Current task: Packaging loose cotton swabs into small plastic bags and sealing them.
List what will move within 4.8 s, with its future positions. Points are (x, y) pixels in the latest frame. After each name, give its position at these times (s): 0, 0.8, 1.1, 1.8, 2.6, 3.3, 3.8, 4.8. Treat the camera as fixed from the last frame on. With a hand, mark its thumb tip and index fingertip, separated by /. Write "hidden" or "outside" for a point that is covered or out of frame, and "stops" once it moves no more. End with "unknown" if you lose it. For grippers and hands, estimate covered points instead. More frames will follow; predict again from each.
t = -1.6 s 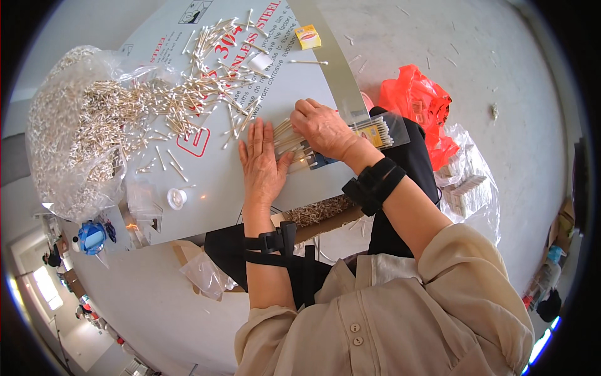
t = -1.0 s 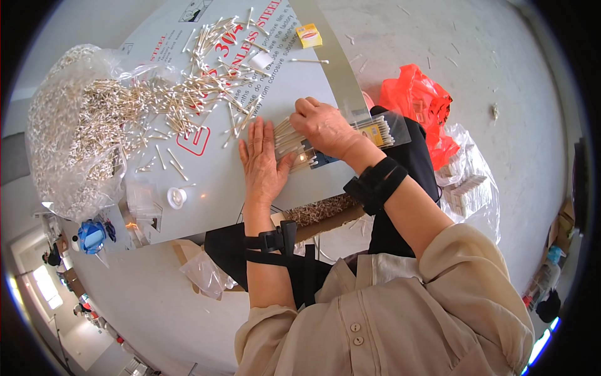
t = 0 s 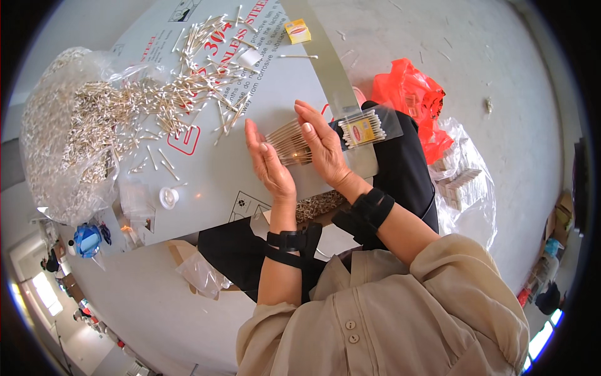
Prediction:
left hand: (261, 144)/(247, 123) (289, 149)/(270, 122) (270, 153)/(264, 132) (260, 137)/(242, 117) (285, 160)/(287, 155) (294, 169)/(292, 161) (292, 160)/(293, 156) (268, 139)/(253, 120)
right hand: (304, 125)/(296, 106) (293, 129)/(292, 125) (291, 127)/(294, 124) (298, 121)/(297, 108) (320, 121)/(314, 112) (321, 123)/(314, 114) (318, 136)/(316, 129) (310, 123)/(310, 98)

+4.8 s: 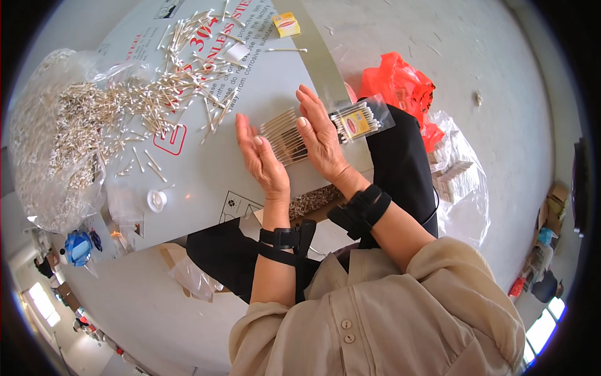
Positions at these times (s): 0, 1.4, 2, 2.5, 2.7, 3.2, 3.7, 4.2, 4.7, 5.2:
left hand: (256, 136)/(239, 117) (251, 135)/(231, 116) (254, 121)/(242, 101) (251, 123)/(244, 102) (256, 140)/(241, 119) (307, 167)/(282, 131) stops
right hand: (299, 118)/(298, 92) (301, 109)/(301, 88) (298, 100)/(295, 85) (297, 105)/(295, 92) (307, 112)/(306, 99) (319, 147)/(321, 143) (318, 147)/(319, 143) (315, 144)/(314, 137) (311, 139)/(310, 131) (310, 135)/(309, 133)

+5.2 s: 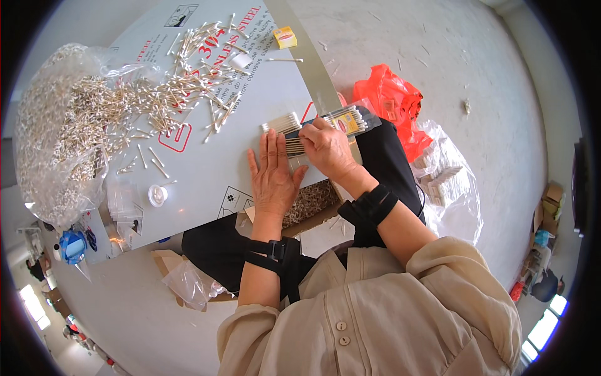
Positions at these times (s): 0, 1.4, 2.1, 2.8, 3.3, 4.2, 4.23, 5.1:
bunch of cotton swabs: (288, 136) (288, 139) (290, 145) (290, 145) (294, 141) (315, 134) stops
small clear bag with yellow label: (352, 121) (352, 121) (352, 121) (352, 121) (352, 121) (355, 120) (355, 121) (340, 126)
right hand: (304, 137)/(303, 135) (296, 122)/(294, 121) (292, 117)/(293, 116) (307, 159)/(293, 133) (312, 153)/(301, 134) (337, 135)/(334, 104) (337, 137)/(333, 105) (361, 105)/(354, 94)

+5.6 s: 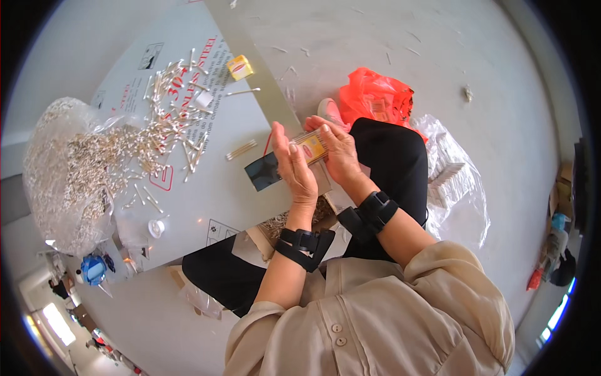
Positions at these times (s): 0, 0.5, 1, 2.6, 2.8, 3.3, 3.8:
few cotton swabs: (241, 149) (241, 151) (248, 182) stops
left hand: (291, 145)/(274, 124) (203, 186)/(191, 179) (206, 166)/(197, 160) (219, 176)/(213, 174) (210, 160)/(202, 158) (219, 185)/(221, 183) (199, 139)/(195, 145)
right hand: (322, 125)/(311, 118) (267, 158)/(261, 147) (262, 179)/(259, 175) stops

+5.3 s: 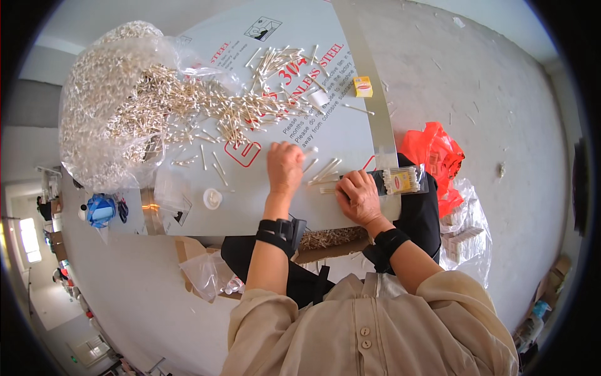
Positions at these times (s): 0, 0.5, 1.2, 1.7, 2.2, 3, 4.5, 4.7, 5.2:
bunch of cotton swabs: (323, 171) (323, 171) (323, 171) (327, 168) (340, 185) (341, 183) (348, 187) stops
left hand: (298, 159)/(297, 156) (275, 123)/(275, 121) (290, 129)/(292, 117) (310, 162)/(308, 157) (334, 193)/(321, 166) (314, 172)/(296, 150) (326, 176)/(316, 152) (330, 176)/(321, 152) (338, 188)/(322, 161)
right hand: (340, 192)/(342, 188) (339, 194)/(340, 189) (340, 194)/(341, 190) (340, 193)/(340, 190) (340, 196)/(340, 193) (352, 160)/(349, 143) (366, 168)/(360, 152) (368, 167)/(361, 150) (382, 162)/(371, 148)

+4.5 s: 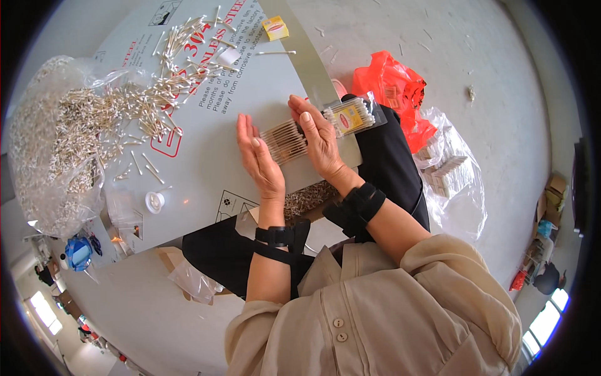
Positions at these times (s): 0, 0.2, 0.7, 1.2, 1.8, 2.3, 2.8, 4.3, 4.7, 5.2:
bunch of cotton swabs: (284, 142) (286, 141) (288, 140) (292, 137) stops
pair of cotton swabs: hidden hidden hidden hidden hidden hidden hidden (284, 121) (270, 105) (271, 103)
left hand: (253, 137)/(240, 115) (258, 136)/(245, 113) (275, 147)/(248, 122) (302, 158)/(276, 121) unknown
right hand: (301, 114)/(293, 99) (303, 112)/(294, 97) (319, 102)/(304, 92) (323, 145)/(320, 137) (314, 150)/(312, 146) (312, 145)/(310, 140) (312, 142)/(308, 132) (295, 115)/(297, 116) (293, 114)/(286, 100) (310, 151)/(296, 124)

